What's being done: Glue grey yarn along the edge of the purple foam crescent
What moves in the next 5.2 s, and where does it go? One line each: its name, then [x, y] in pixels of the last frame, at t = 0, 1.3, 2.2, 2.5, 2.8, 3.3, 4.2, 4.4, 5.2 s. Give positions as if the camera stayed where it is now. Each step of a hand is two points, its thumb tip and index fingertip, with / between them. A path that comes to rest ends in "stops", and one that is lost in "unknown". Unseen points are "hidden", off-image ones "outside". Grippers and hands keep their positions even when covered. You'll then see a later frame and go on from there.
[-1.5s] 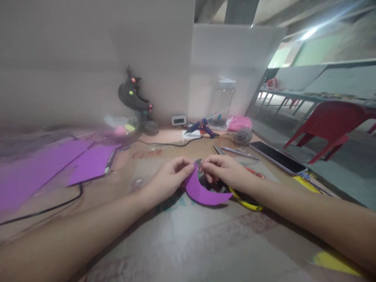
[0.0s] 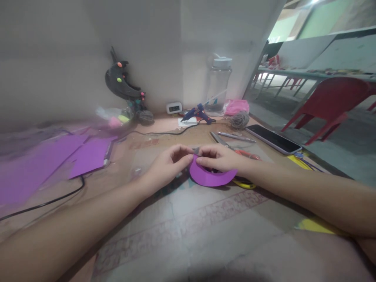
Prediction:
purple foam crescent: [207, 178] [203, 185] [203, 186] [203, 186] [205, 180] [204, 177] [205, 180] [204, 181] [204, 178]
right hand: [195, 162]/[202, 165] [193, 167]/[200, 172] [194, 168]/[197, 172] [194, 168]/[196, 172] [195, 164]/[201, 167] [193, 158]/[197, 158] [194, 155]/[197, 157] stops

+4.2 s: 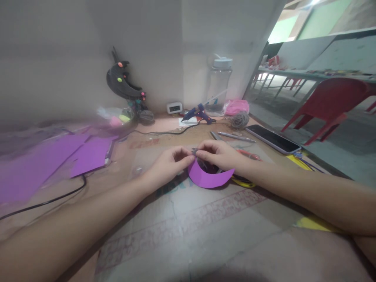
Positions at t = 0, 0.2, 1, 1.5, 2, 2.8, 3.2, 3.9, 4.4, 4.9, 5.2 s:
small thread snips: hidden hidden hidden [208, 152] [208, 152] [208, 152] [208, 152] [206, 140] [211, 149] [212, 149] [212, 153]
left hand: [196, 157]/[192, 161] [195, 156]/[193, 159] [194, 155]/[194, 154] [195, 159]/[192, 162] [195, 160]/[192, 163] [195, 160]/[193, 163] [194, 157]/[191, 161] [194, 157]/[191, 161] [193, 156]/[190, 160] [194, 156]/[197, 152] [195, 156]/[196, 155]
right hand: [195, 154]/[198, 157] [195, 155]/[198, 159] [195, 154]/[197, 156] [212, 133]/[210, 132] [207, 156]/[201, 144] [224, 152]/[205, 148] [223, 160]/[214, 160] [213, 141]/[206, 140] [212, 155]/[209, 152] [210, 151]/[208, 148] [207, 159]/[205, 150]

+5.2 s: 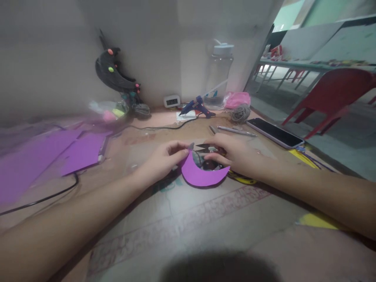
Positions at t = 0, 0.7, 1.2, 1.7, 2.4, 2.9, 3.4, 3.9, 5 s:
purple foam crescent: [199, 177] [199, 182] [199, 184] [200, 181] [201, 183] stops
right hand: [205, 155]/[203, 145] [206, 153]/[201, 147] [206, 155]/[202, 152] stops

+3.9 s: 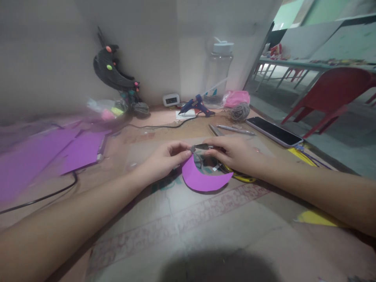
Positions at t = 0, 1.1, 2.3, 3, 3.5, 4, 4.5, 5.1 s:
purple foam crescent: [200, 182] [201, 183] [200, 183] [200, 184] [199, 180] [200, 180] [200, 181] [198, 150]
right hand: [206, 152]/[203, 152] [206, 152]/[202, 151] [205, 153]/[201, 145] [205, 154]/[200, 151] [205, 153]/[201, 146] [205, 156]/[201, 150] [204, 155]/[201, 146] [212, 151]/[205, 141]

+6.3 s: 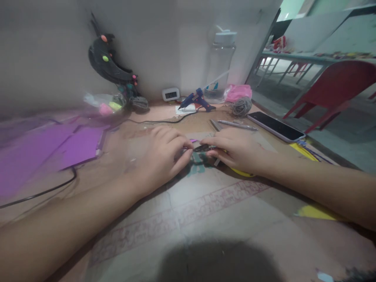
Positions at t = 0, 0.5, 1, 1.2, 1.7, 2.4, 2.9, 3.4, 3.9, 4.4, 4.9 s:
purple foam crescent: [193, 141] [192, 141] [192, 140] [193, 140] [192, 139] [185, 146] stops

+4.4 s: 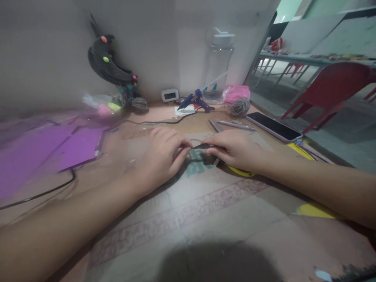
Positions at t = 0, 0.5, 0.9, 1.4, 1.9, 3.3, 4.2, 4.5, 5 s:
purple foam crescent: [183, 147] [182, 146] [182, 147] [182, 147] [182, 147] [169, 146] [190, 176] stops
left hand: [188, 149]/[188, 149] [188, 148]/[188, 149] [188, 148]/[188, 149] [188, 148]/[188, 150] [188, 148]/[188, 149] [182, 140]/[183, 140] [191, 148]/[191, 154] stops

